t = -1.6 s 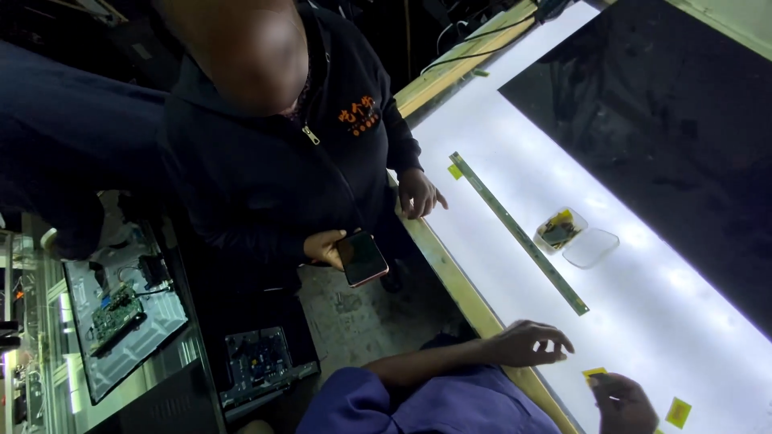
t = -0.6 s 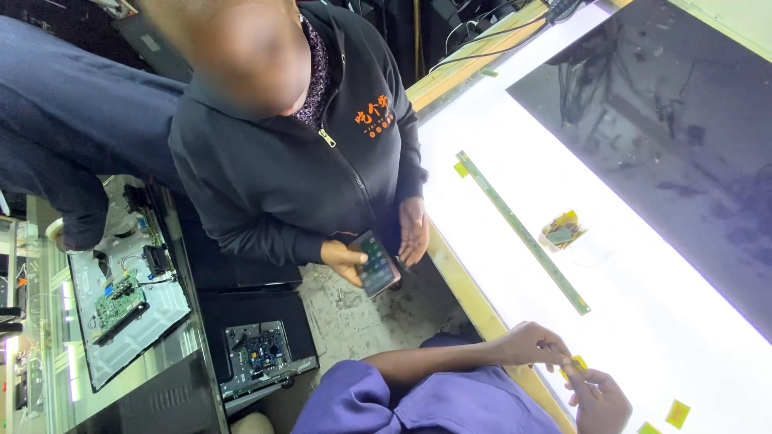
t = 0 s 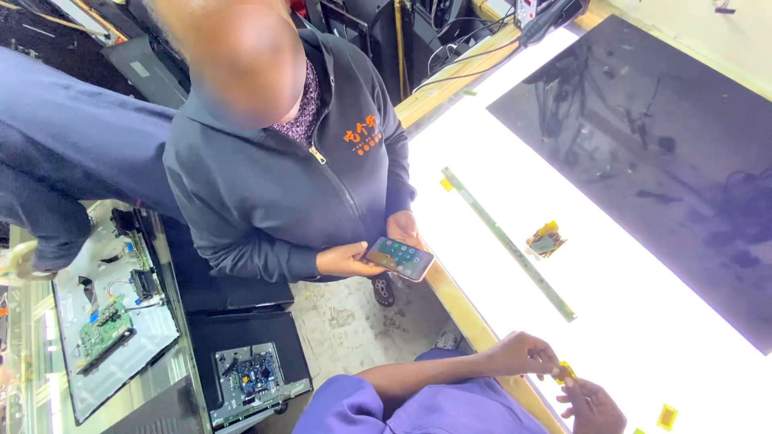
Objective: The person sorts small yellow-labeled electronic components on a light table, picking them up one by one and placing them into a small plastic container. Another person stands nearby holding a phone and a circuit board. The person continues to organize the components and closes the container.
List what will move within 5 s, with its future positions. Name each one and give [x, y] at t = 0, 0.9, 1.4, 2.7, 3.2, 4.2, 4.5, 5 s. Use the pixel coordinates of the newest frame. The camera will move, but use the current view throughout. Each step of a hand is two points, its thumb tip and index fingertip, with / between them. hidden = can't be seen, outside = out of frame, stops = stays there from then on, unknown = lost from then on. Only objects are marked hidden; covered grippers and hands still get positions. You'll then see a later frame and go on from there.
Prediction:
small yellow flex chip: [563, 373] [563, 366] [547, 350] hidden hidden hidden hidden hidden
left hand: [558, 371]/[556, 368] [561, 363]/[559, 369] [546, 346]/[548, 348] [549, 232]/[549, 241] [558, 236]/[557, 231] [559, 232]/[557, 231] [564, 236]/[552, 236] [542, 240]/[553, 240]

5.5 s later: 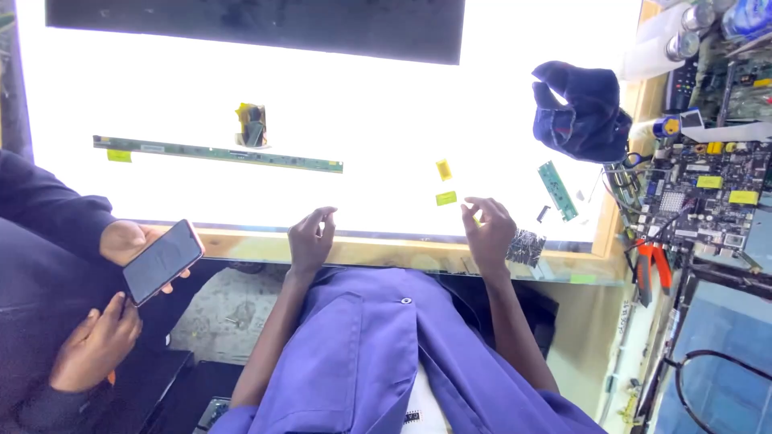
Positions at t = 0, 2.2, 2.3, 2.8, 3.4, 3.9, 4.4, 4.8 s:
small amber flex chip: [444, 170] [460, 187] [460, 187] hidden hidden [461, 210] [460, 207] [467, 214]
flex chip with yellow-green label: [446, 198] [456, 187] [456, 187] [449, 195] [447, 199] [443, 202] [442, 202] [441, 217]
right hand: [465, 204]/[466, 198] [482, 180]/[474, 154] [466, 209]/[456, 181] [450, 201]/[457, 187] [442, 207]/[461, 202] [441, 211]/[456, 201] [438, 210]/[456, 188] [443, 218]/[450, 215]

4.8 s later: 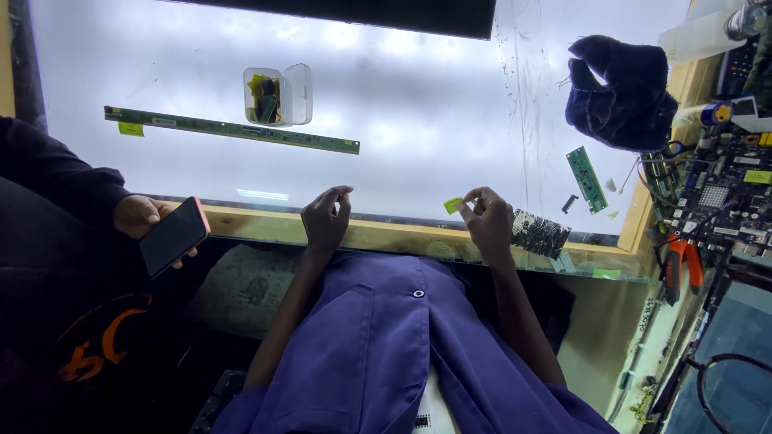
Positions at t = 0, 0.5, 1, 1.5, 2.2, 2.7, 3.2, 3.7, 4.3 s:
small amber flex chip: [483, 204] [491, 213] [499, 221] [479, 210] [416, 199] [406, 192] [410, 192] [405, 188] [257, 111]
flex chip with yellow-green label: [455, 205] [494, 212] [487, 212] [468, 203] [420, 200] [412, 193] [413, 195] [411, 189] [432, 202]
left hand: [346, 194]/[351, 190] [346, 193]/[352, 190] [346, 192]/[352, 189] [345, 193]/[351, 190] [409, 190]/[414, 184] [401, 187]/[406, 186] [407, 192]/[405, 186] [398, 187]/[395, 185] [249, 116]/[246, 114]
right hand: [456, 207]/[465, 204] [509, 214]/[507, 215] [485, 220]/[493, 211] [469, 209]/[473, 205] [421, 202]/[424, 201] [415, 201]/[416, 196] [417, 200]/[421, 191] [411, 194]/[415, 191] [412, 202]/[408, 201]

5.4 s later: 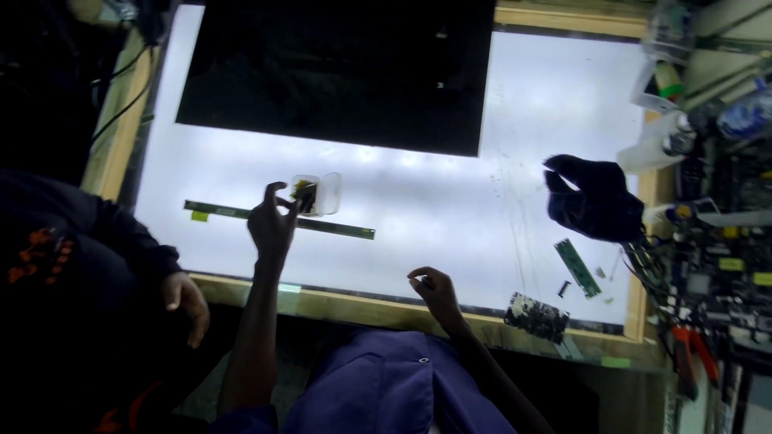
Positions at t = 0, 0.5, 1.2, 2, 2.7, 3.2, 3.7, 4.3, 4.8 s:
small rounded clear plastic container with hinged lid: [306, 195] [306, 195] [325, 192] [416, 258] [418, 260] [423, 262] [423, 262] [423, 277] [423, 272]
left hand: [298, 204]/[285, 188] [287, 192]/[274, 190] [316, 187]/[305, 184] [405, 262]/[400, 251] [412, 262]/[407, 267] [399, 264]/[405, 274] [395, 274]/[432, 254] [422, 297]/[422, 262] [417, 254]/[416, 252]
right hand: [411, 283]/[409, 278] [412, 283]/[411, 278] [415, 280]/[412, 281] [418, 265]/[424, 248] [417, 268]/[419, 252] [494, 274]/[453, 258] [473, 270]/[448, 267] [412, 289]/[423, 260] [446, 288]/[462, 261]

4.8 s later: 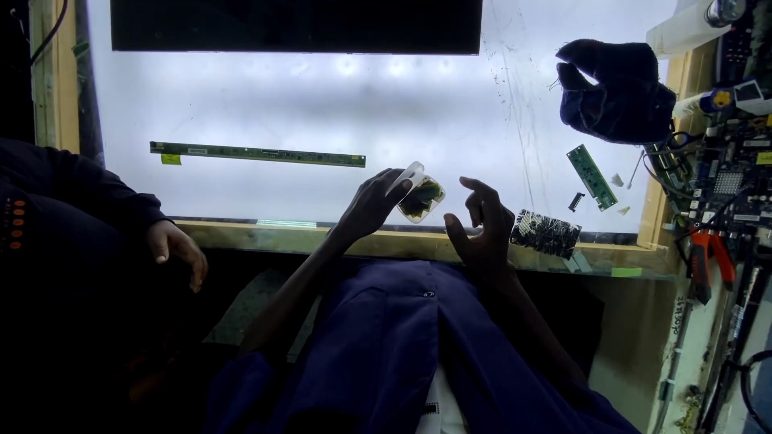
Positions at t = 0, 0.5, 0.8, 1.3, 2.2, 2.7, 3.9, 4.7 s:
small rounded clear plastic container with hinged lid: [421, 199] [421, 200] [421, 198] [435, 181] outside outside hidden hidden
square clear plastic box with labeled lid: outside outside outside outside outside outside [408, 189] [417, 196]
left hand: [413, 180]/[412, 177] [402, 171]/[409, 183] [429, 217]/[428, 169] [443, 196]/[435, 147] [416, 183]/[415, 176] [429, 172]/[433, 163] [416, 223]/[405, 157] [416, 224]/[405, 157]
right hand: [446, 214]/[463, 182] [446, 199]/[450, 172] [420, 233]/[438, 173] [438, 197]/[440, 149] outside outside [411, 216]/[408, 186] [452, 154]/[475, 132]

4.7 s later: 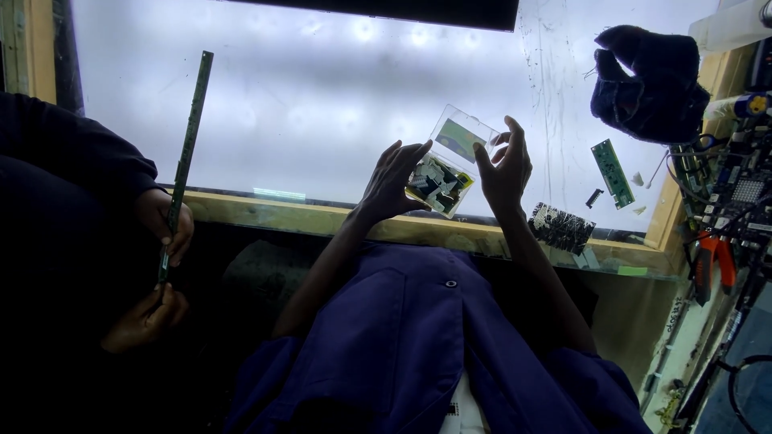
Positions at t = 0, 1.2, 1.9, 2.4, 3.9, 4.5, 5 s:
square clear plastic box with labeled lid: [439, 184] [434, 168] [425, 151] [424, 151] [417, 156] [422, 148] [425, 148]
yellow-green labeled tag: hidden [459, 179] [476, 174] [471, 176] stops
stack of brown and yellow flex chips: hidden hidden hidden hidden [452, 156] [497, 160] [496, 160]
left hand: [435, 213]/[430, 143] [434, 199]/[416, 135] [426, 184]/[392, 126] stops
right hand: [479, 143]/[506, 121] [467, 180]/[466, 179] [491, 170]/[485, 173] [484, 187]/[478, 180] [463, 162]/[464, 160] [517, 166]/[514, 163] [519, 176]/[522, 174]

